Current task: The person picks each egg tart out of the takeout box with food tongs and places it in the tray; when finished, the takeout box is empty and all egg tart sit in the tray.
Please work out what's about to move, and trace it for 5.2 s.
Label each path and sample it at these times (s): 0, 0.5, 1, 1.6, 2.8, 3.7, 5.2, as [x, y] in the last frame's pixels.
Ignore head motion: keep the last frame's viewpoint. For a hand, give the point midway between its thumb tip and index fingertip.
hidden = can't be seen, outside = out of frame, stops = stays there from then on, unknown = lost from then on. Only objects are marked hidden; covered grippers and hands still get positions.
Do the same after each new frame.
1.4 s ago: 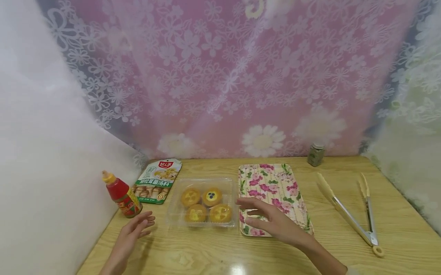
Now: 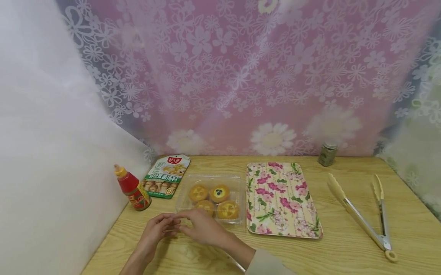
right hand: [180, 221] [181, 221] [181, 223] [179, 223] [177, 220] [181, 216] [234, 159]

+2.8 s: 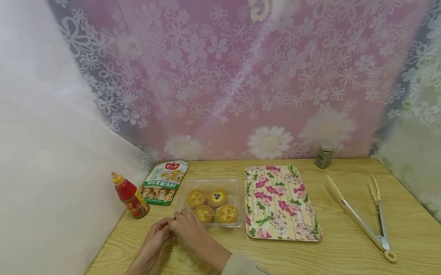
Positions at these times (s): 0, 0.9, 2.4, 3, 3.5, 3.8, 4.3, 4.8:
right hand: [176, 227] [179, 223] [231, 163] [245, 151] [247, 165] [247, 171] [249, 171] [261, 171]

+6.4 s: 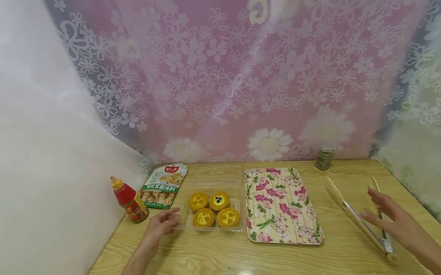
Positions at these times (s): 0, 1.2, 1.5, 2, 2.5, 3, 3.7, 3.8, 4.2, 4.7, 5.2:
metal food tongs with cream tips: [363, 212] [364, 213] [363, 211] [361, 209] [348, 204] [325, 201] [293, 205] [288, 205] [269, 205] [249, 206] [242, 203]
right hand: [369, 195] [377, 214] unknown

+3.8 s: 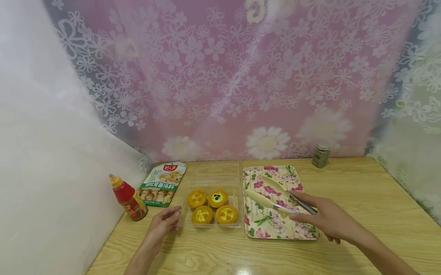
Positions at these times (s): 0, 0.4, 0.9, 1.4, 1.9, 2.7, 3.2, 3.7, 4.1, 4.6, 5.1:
metal food tongs with cream tips: [285, 201] [267, 201] [247, 202] [240, 199] [237, 199] [232, 202] [233, 202] [233, 198] [238, 194] [253, 184] [272, 178]
egg tart with blueberries: [218, 198] [218, 198] [218, 198] [218, 198] [218, 198] [218, 198] [218, 198] [216, 193] [218, 185] [233, 174] [253, 168]
right hand: [294, 202] [274, 201] [254, 201] [247, 200] [243, 200] [240, 204] [241, 203] [241, 199] [248, 194] [265, 186] [281, 179]

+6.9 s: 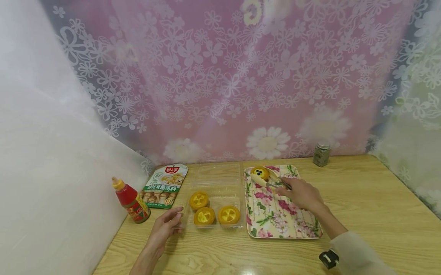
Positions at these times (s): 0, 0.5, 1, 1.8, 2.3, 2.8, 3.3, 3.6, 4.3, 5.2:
metal food tongs with cream tips: [274, 182] [273, 182] [275, 180] [253, 183] [235, 195] [225, 203] [220, 204] [217, 205] [214, 206] [215, 202]
right hand: [282, 184] [281, 184] [283, 181] [261, 185] [244, 197] [233, 204] [227, 204] [224, 205] [222, 206] [223, 201]

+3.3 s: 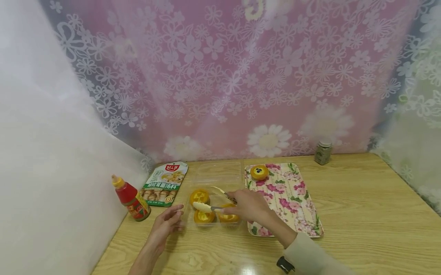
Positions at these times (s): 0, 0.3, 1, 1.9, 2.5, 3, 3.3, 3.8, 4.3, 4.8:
metal food tongs with cream tips: [220, 202] [218, 203] [214, 204] [215, 200] [223, 194] [237, 190] [250, 184] [274, 180] [302, 176] [310, 178]
egg tart with yellow fruit pieces: [199, 197] [199, 197] [200, 199] [201, 194] [205, 186] [218, 180] [231, 175] [256, 170] [284, 166] [292, 167]
right hand: [227, 202] [224, 203] [222, 205] [223, 200] [232, 195] [246, 191] [259, 186] [283, 181] [311, 177] [317, 179]

